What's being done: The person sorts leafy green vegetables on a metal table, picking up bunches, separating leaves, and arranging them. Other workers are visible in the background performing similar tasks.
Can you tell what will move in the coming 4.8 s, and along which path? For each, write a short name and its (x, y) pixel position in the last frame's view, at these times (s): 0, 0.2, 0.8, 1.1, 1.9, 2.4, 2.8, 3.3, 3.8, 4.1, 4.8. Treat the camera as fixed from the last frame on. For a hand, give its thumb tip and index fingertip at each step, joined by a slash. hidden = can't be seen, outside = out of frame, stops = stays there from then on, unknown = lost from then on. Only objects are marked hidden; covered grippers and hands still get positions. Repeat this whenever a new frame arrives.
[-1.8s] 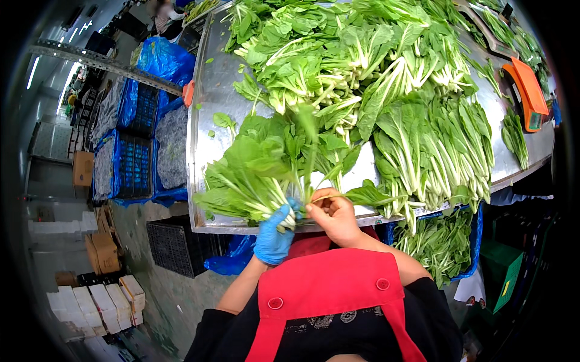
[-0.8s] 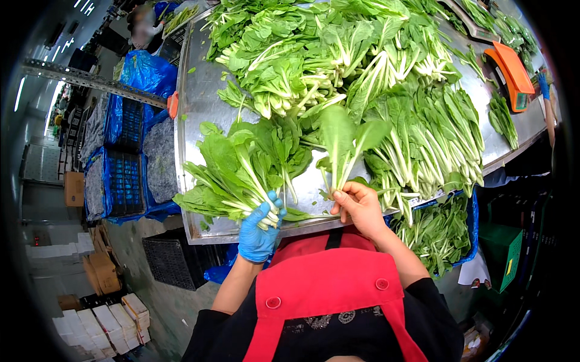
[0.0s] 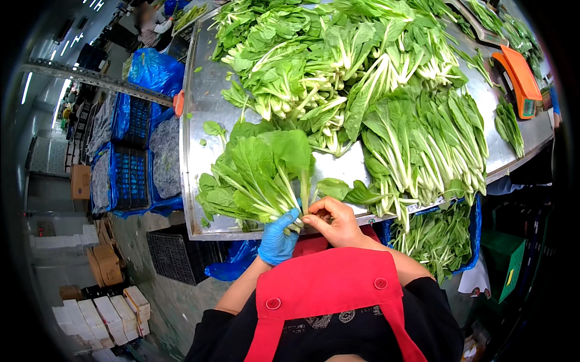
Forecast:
bunch of leafy greens: (258, 179) (259, 180) (264, 176) (224, 185) (238, 188) (267, 192) (280, 201) (276, 176) (268, 180) (249, 188) (198, 185)
left hand: (294, 212)/(294, 207) (293, 213)/(291, 209) (292, 216)/(291, 204) (254, 202)/(259, 196) (274, 221)/(272, 206) (298, 226)/(295, 213) (300, 222)/(301, 215) (297, 214)/(298, 204) (290, 215)/(295, 209) (281, 212)/(285, 203) (235, 204)/(238, 188)
right hand: (307, 219)/(312, 214) (306, 217)/(313, 214) (299, 219)/(306, 218) (305, 213)/(312, 213) (277, 217)/(281, 210) (310, 213)/(311, 210) (317, 221)/(316, 207) (313, 214)/(312, 198) (307, 210)/(311, 202) (303, 210)/(306, 206) (347, 186)/(357, 172)

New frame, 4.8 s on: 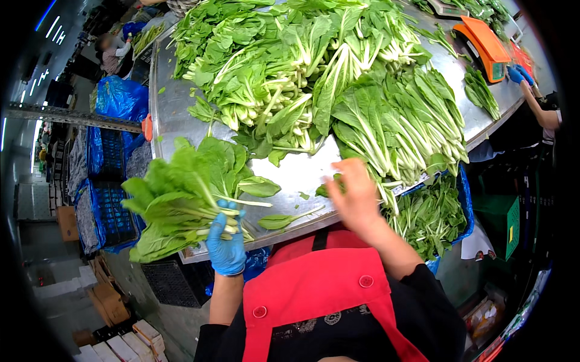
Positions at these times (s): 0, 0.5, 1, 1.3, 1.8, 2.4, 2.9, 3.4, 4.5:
bunch of leafy greens: (179, 206) (232, 187) (231, 190) (226, 193) (236, 187) (252, 176) (255, 176) (262, 176) (249, 179)
large bok choy sprig: hidden (360, 110) (330, 128) (333, 139) (327, 142) (292, 150) (294, 151) (294, 154) hidden
left hand: (220, 219)/(220, 203) (278, 208)/(278, 191) (273, 212)/(269, 193) (265, 213)/(262, 198) (278, 210)/(280, 199) (288, 207)/(288, 199) (292, 209)/(290, 202) (288, 213)/(298, 209) (274, 209)/(269, 200)
right hand: (329, 182)/(336, 166) (382, 153)/(380, 149) (327, 182)/(325, 181) (317, 184)/(314, 183) (311, 192)/(306, 191) (313, 190)/(315, 183) (298, 201)/(304, 198) (303, 232)/(301, 232) (289, 201)/(290, 203)

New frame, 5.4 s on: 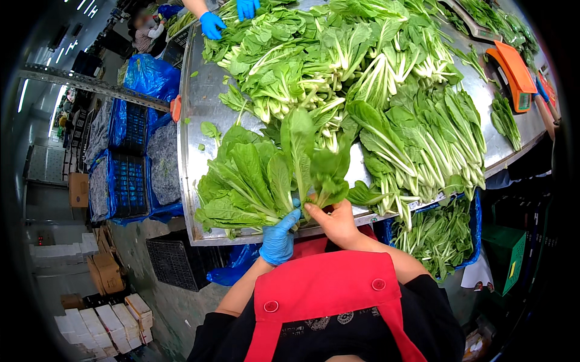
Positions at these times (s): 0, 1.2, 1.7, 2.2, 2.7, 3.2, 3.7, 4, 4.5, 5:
bunch of leafy greens: (267, 181) (206, 186) (247, 184) (266, 180) (267, 179) (275, 184) (279, 178) (288, 178) stops
broad oval green leaf: (332, 172) (350, 260) hidden hidden hidden hidden hidden hidden hidden hidden
left hand: (296, 215)/(293, 204) (235, 199)/(237, 192) (278, 213)/(279, 207) (291, 209)/(290, 202) (303, 214)/(300, 202) (304, 217)/(310, 212) (296, 201)/(303, 195) (297, 202)/(306, 193) (304, 210)/(301, 202) (303, 209)/(301, 200)
right hand: (308, 207)/(310, 199) (285, 248)/(284, 242) (285, 207)/(290, 206) (303, 202)/(302, 201) (317, 201)/(306, 192) (338, 197)/(332, 190) (332, 195)/(330, 190) (329, 198)/(330, 187) (318, 200)/(320, 191) (321, 195)/(319, 190)

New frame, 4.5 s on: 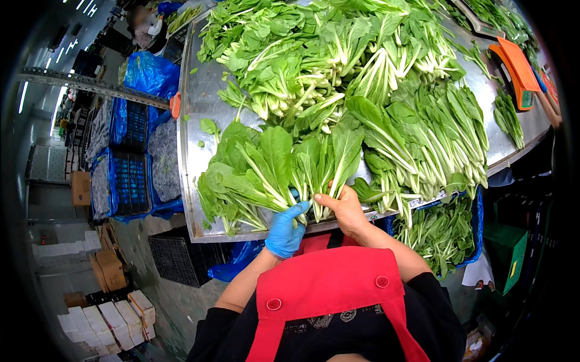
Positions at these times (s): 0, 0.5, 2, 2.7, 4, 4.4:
bunch of leafy greens: (288, 174) (289, 173) (296, 172) (299, 172) (304, 171) (297, 190)
right hand: (317, 197)/(320, 187) (321, 191)/(319, 186) (309, 200)/(315, 180) (308, 191)/(314, 174) (314, 201)/(313, 190) (311, 210)/(307, 192)

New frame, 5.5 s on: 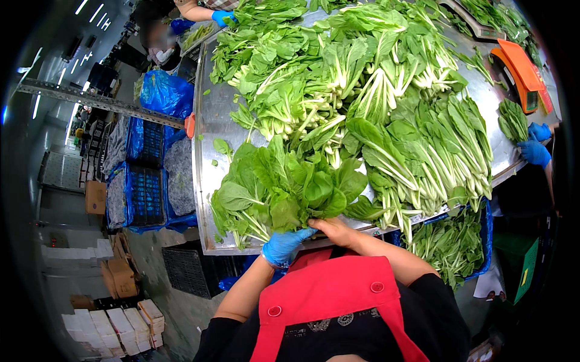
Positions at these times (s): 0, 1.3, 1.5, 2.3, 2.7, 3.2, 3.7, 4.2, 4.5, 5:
bunch of leafy greens: (308, 190) (305, 183) (303, 185) (313, 199) (301, 221) (303, 198) (294, 201) (275, 195) (265, 194) (292, 209)
left hand: (313, 228)/(312, 218) (320, 245)/(309, 224) (324, 245)/(313, 224) (274, 216)/(268, 212) (241, 209)/(243, 205) (297, 236)/(297, 202) (316, 241)/(316, 225) (294, 226)/(289, 211) (284, 228)/(279, 215) (287, 222)/(284, 212)
right hand: (310, 223)/(302, 217) (314, 201)/(287, 205) (312, 205)/(290, 209) (315, 228)/(316, 207) (336, 210)/(333, 198) (312, 226)/(305, 211) (303, 236)/(304, 208) (305, 194)/(307, 190) (336, 178)/(338, 178) (322, 192)/(321, 187)

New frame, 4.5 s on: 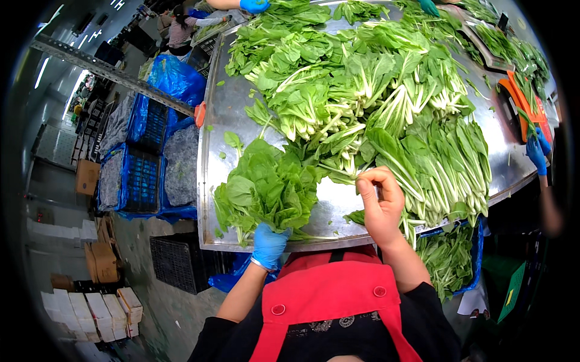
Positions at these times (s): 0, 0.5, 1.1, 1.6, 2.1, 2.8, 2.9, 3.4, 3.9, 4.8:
bunch of leafy greens: (279, 192) (305, 209) (263, 196) (251, 196) (335, 207) (466, 143) (497, 130) (498, 139) stops
long bok choy stalk: (394, 160) (394, 160) (394, 160) (394, 160) (394, 160) (394, 160) (394, 160) (394, 160) (394, 160) (341, 178)
left hand: (290, 228)/(286, 215) (295, 223)/(292, 212) (279, 226)/(291, 223) (287, 225)/(287, 216) (303, 224)/(296, 196) (387, 239)/(386, 197) (370, 214)/(375, 183) (334, 212)/(331, 191) (372, 217)/(363, 205) (354, 215)/(352, 204)
right hand: (360, 181)/(362, 181) (344, 193)/(343, 189) (335, 222)/(329, 216) (312, 235)/(318, 203) (300, 240)/(298, 218) (441, 161)/(425, 154) (474, 152)/(471, 154) (496, 160)/(516, 148) (415, 232)/(428, 205) (361, 224)/(358, 213)

